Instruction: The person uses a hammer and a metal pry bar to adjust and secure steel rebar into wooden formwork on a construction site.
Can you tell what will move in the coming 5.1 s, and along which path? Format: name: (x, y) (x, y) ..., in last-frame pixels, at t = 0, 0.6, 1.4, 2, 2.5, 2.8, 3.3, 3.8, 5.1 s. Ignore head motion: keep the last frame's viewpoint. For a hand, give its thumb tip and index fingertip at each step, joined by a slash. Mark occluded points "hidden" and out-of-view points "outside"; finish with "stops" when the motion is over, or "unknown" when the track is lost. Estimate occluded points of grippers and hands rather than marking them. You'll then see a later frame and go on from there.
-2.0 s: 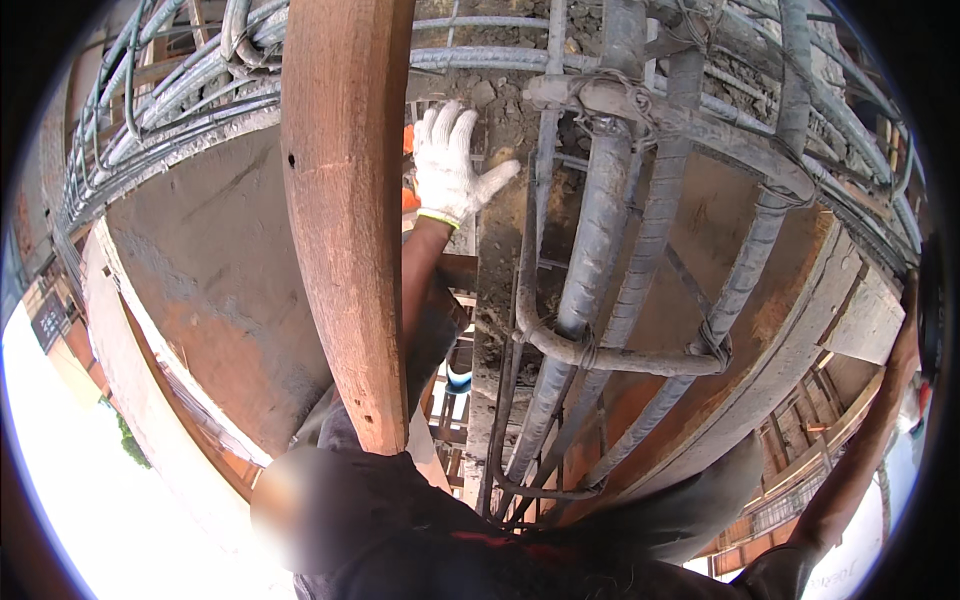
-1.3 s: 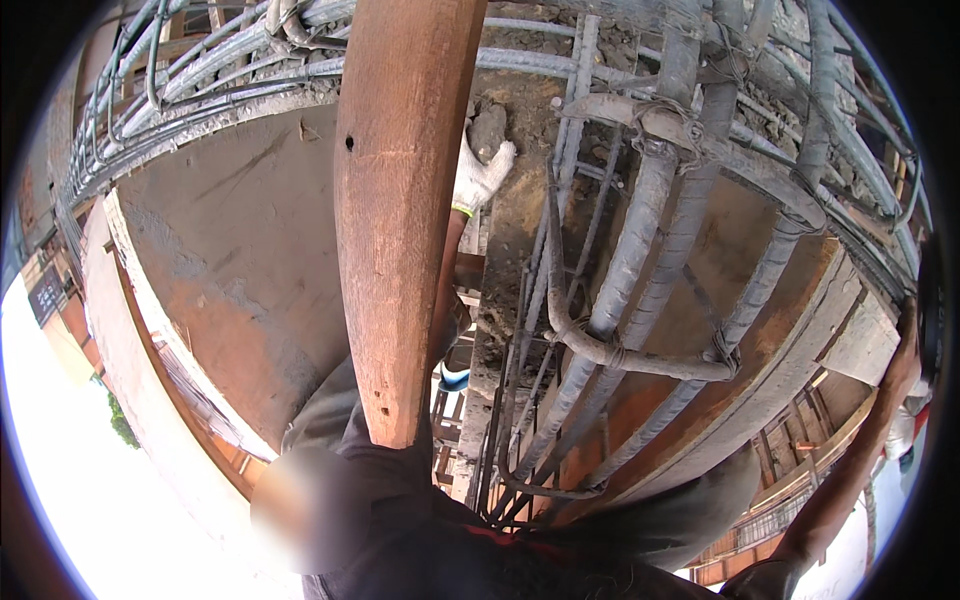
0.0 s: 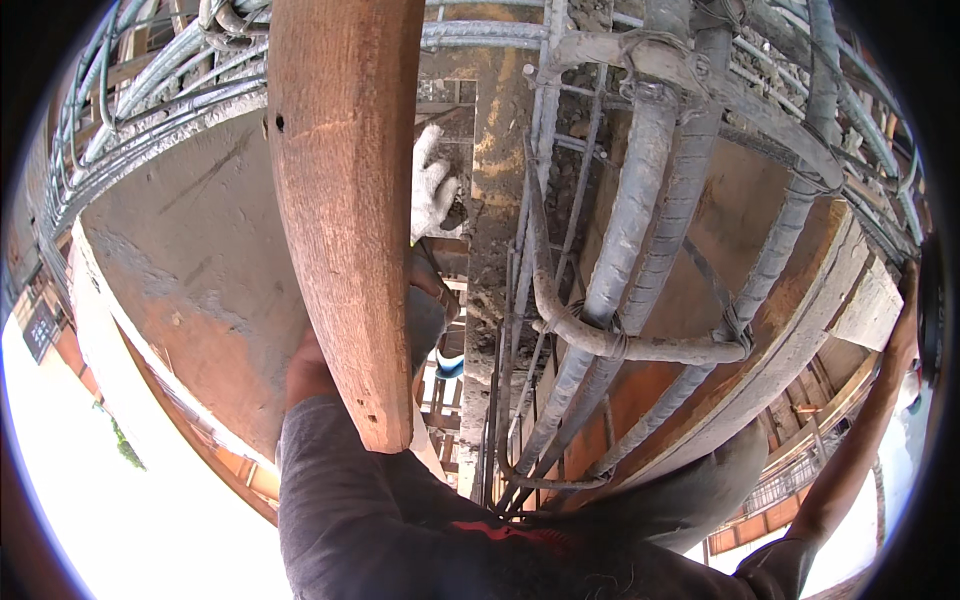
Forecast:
dark metal pry bar: hidden hidden (827, 201) (827, 201) (827, 201) (839, 183) (891, 298) (902, 356) (842, 188)
left hand: (458, 181)/(456, 160) (551, 226)/(581, 204) (552, 117)/(569, 93) (519, 96)/(520, 60) (416, 227)/(423, 204) (133, 198)/(138, 189) unknown

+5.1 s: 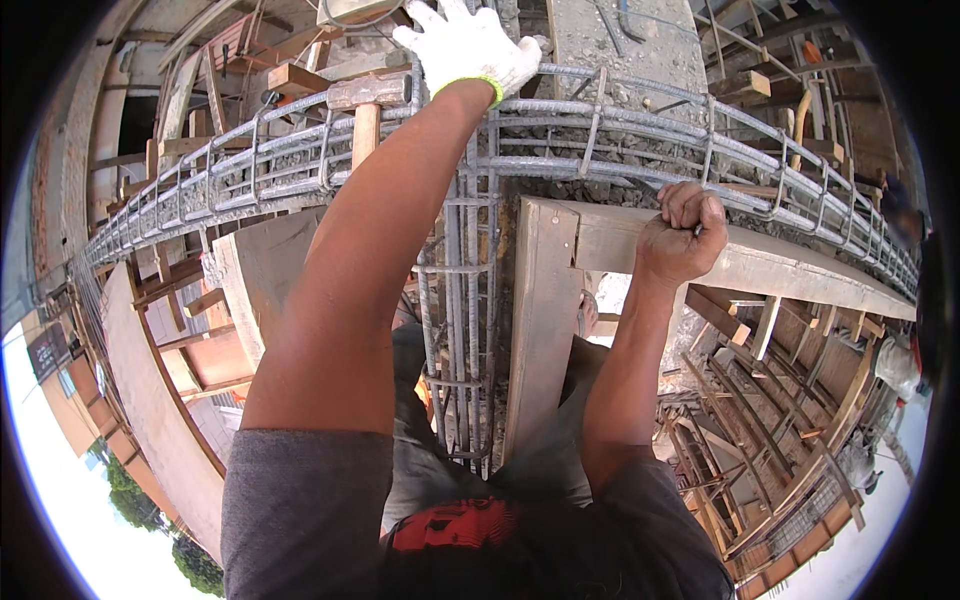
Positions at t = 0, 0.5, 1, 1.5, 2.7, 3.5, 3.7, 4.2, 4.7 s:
dark metal pry bar: (651, 193) (642, 188) (657, 193) (671, 195) (681, 200) (654, 196) (668, 202) (710, 253) (537, 310)
right hand: (712, 207)/(692, 226) (711, 211)/(690, 225) (734, 216)/(717, 228) (757, 219)/(741, 238) (756, 212)/(740, 244) (728, 209)/(709, 231) (754, 231)/(732, 246) (843, 390)/(810, 375) (435, 572)/(442, 564)

